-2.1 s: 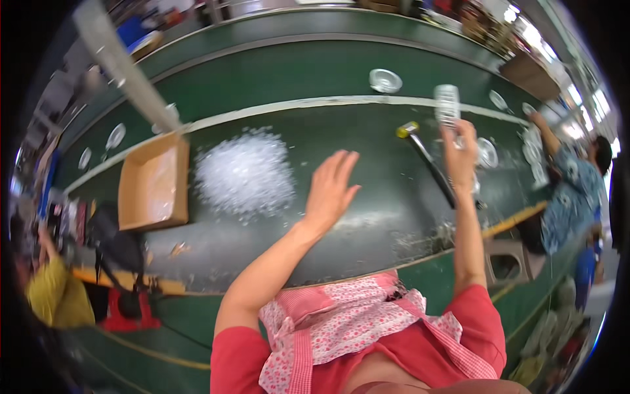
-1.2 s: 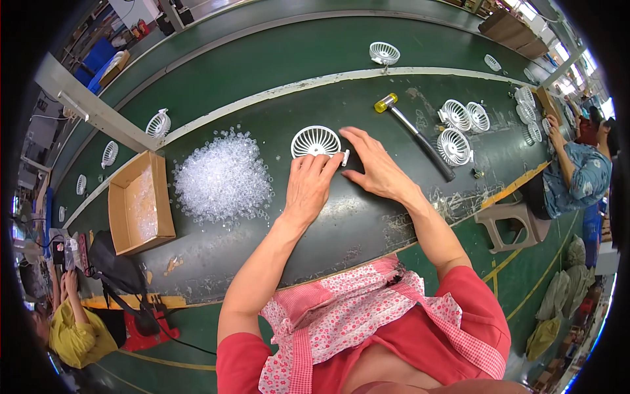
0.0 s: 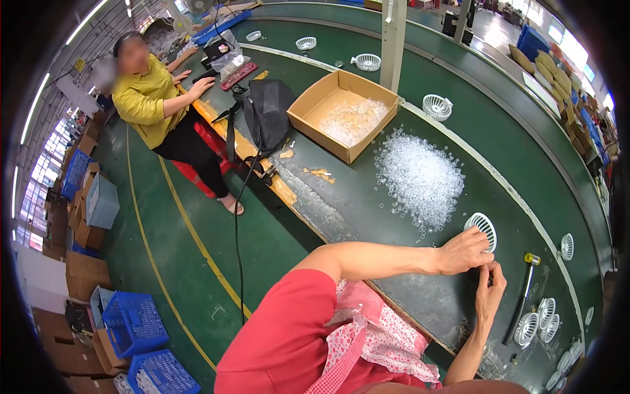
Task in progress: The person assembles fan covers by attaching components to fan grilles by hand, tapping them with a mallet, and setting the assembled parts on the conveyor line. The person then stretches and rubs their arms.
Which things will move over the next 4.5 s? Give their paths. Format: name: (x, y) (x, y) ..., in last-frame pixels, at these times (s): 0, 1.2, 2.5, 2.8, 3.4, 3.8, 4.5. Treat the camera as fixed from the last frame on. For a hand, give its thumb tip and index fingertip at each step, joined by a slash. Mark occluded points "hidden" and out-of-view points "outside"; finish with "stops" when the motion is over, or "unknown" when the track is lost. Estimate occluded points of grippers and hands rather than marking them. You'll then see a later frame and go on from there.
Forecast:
white round fan grille: (479, 232) (483, 272) (476, 257) (476, 261) (477, 259) (477, 257) (476, 263)
yellow-headed mallet with black grip: (523, 296) (523, 296) (523, 296) (523, 296) (523, 296) (522, 281) (522, 282)
left hand: (480, 259)/(479, 257) (497, 268)/(495, 262) (467, 276)/(482, 261) (467, 280)/(481, 264) (466, 277)/(482, 263) (468, 278)/(483, 264) (473, 239)/(482, 228)
right hand: (486, 264)/(484, 271) (503, 270)/(503, 268) (494, 257)/(496, 253) (494, 262)/(495, 260) (503, 263)/(507, 259) (522, 286)/(529, 275) (518, 274)/(525, 262)

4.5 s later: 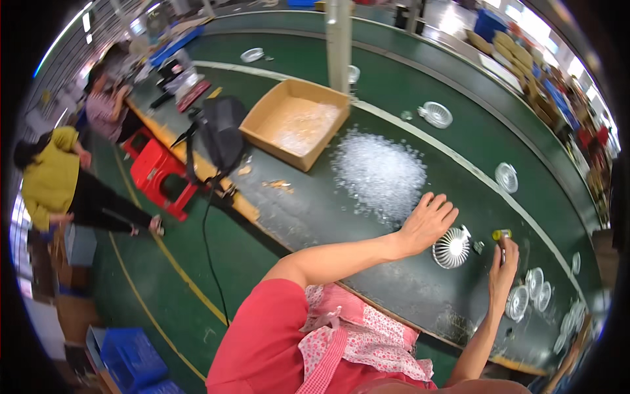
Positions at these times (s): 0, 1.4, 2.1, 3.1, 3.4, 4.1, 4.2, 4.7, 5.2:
white round fan grille: (451, 247) (440, 244) (439, 259) (441, 246) (442, 245) (451, 231) (450, 233) (449, 235) (500, 177)
left hand: (444, 225)/(451, 212) (446, 214)/(451, 210) (449, 230)/(451, 228) (451, 224)/(454, 222) (448, 220)/(451, 219) (447, 229)/(452, 222) (447, 230)/(453, 223) (446, 235)/(452, 229) (448, 223)/(452, 205)
right hand: (497, 250)/(502, 237) (461, 234)/(465, 229) (458, 235)/(455, 234) (463, 234)/(466, 228) (464, 237)/(467, 233) (462, 240)/(470, 233) (461, 242)/(468, 236) (458, 245)/(464, 240) (516, 184)/(516, 184)

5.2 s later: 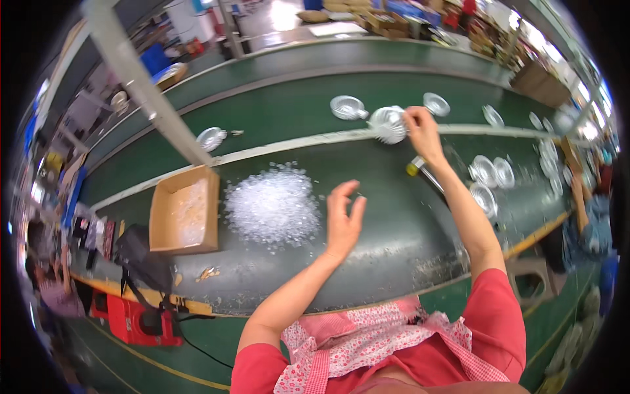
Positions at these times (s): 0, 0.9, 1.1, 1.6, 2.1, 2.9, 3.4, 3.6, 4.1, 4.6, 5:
white round fan grille: (390, 124) (495, 116) stops
white round fan grille: (346, 107) (371, 162) (357, 192) (345, 191) (363, 195) (379, 208) (376, 207) (377, 207) (377, 206) (376, 213) (374, 215)
yellow-headed mallet with black grip: (433, 182) (433, 182) (433, 182) (433, 182) (433, 182) (433, 182) (433, 182) (433, 182) (443, 179) (450, 205) (446, 196)
left hand: (367, 201)/(359, 183) (380, 205)/(383, 186) (378, 212)/(386, 196) (367, 208)/(368, 199) (369, 214)/(372, 208) (383, 225)/(385, 205) (382, 227)/(384, 207) (381, 227)/(383, 208) (382, 227)/(383, 208) (339, 202)/(343, 190) (328, 197)/(326, 196)
right hand: (408, 119)/(409, 118) (387, 176)/(385, 159) (388, 213)/(379, 180) (379, 208)/(380, 207) (386, 208)/(381, 203) (391, 188)/(394, 186) (393, 195)/(393, 189) (423, 187)/(426, 175) (432, 185)/(430, 169) (410, 188)/(409, 178) (386, 197)/(385, 195)

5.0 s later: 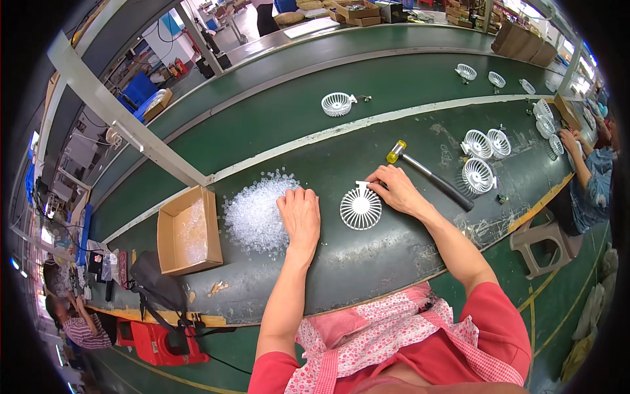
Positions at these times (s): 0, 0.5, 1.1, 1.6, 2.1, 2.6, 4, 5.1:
white round fan grille: (360, 208) (360, 207) (360, 205) (353, 215) (359, 217) (361, 221) (368, 193) (403, 94)
left hand: (314, 199)/(312, 198) (318, 195)/(316, 193) (322, 192)/(320, 187) (330, 190)/(333, 182) (342, 199)/(343, 191) (342, 200)/(347, 195) (345, 203)/(345, 194) (347, 200)/(343, 184)
right hand: (371, 188)/(370, 185) (370, 187)/(370, 184) (369, 182)/(368, 178) (359, 197)/(356, 188) (362, 193)/(362, 186) (360, 196)/(357, 190) (361, 201)/(365, 193) (437, 133)/(448, 125)

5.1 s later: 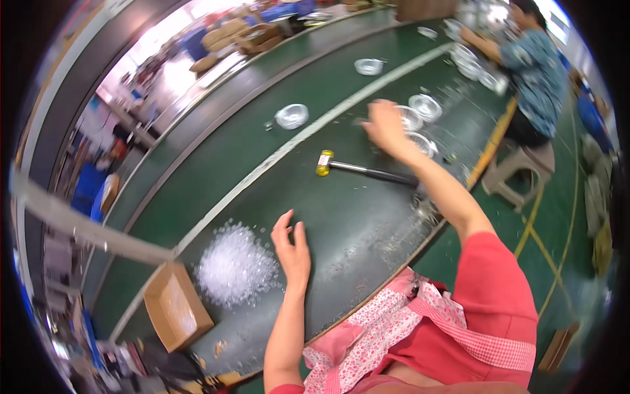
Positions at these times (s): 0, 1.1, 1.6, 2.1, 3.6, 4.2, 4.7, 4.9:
white round fan grille: (408, 119) (302, 206) (286, 222) (279, 223) (316, 218) (316, 221) (314, 229) (312, 234)
yellow-headed mallet with black grip: (368, 172) (368, 172) (368, 172) (368, 172) (367, 166) (357, 165) (373, 165) (373, 165)
left hand: (299, 226)/(290, 213) (315, 231)/(314, 218) (306, 229)/(304, 222) (301, 231)/(300, 225) (328, 233)/(317, 218) (287, 226)/(279, 216) (274, 225)/(270, 222) (283, 221)/(283, 215)
right hand: (364, 126)/(372, 114) (321, 230)/(313, 220) (318, 218)/(314, 210) (314, 227)/(312, 222) (364, 168)/(360, 160) (350, 170)/(344, 159) (316, 202)/(316, 200) (310, 208)/(308, 203)

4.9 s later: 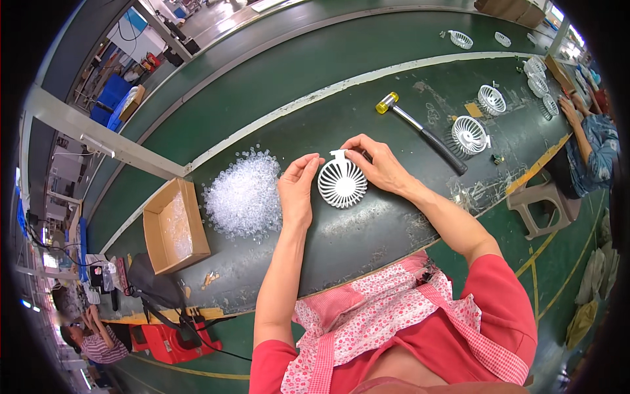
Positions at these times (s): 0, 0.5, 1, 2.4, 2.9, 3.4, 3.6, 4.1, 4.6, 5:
white round fan grille: (342, 183) (340, 188) (350, 197) (342, 110) (349, 84) stops
stack of white fan grilles: hidden hidden hidden (537, 85) (537, 85) (537, 85) (537, 85) (537, 85) (537, 88) (518, 85)
left hand: (314, 161)/(316, 155) (322, 165)/(325, 156) (333, 172)/(333, 165) (335, 177)/(323, 153) (358, 199)/(359, 175) (372, 221)/(382, 210) (381, 246)/(392, 231) (368, 263)/(378, 251) (367, 268)/(375, 259) (362, 260)/(370, 253)
right hand: (348, 155)/(346, 149) (346, 159)/(345, 153) (347, 166)/(345, 162) (360, 125)/(362, 112) (435, 121)/(441, 99) (522, 122)/(542, 118) (523, 110)/(542, 107) (531, 94)/(544, 89) (532, 97)/(542, 99) (516, 105)/(522, 100)

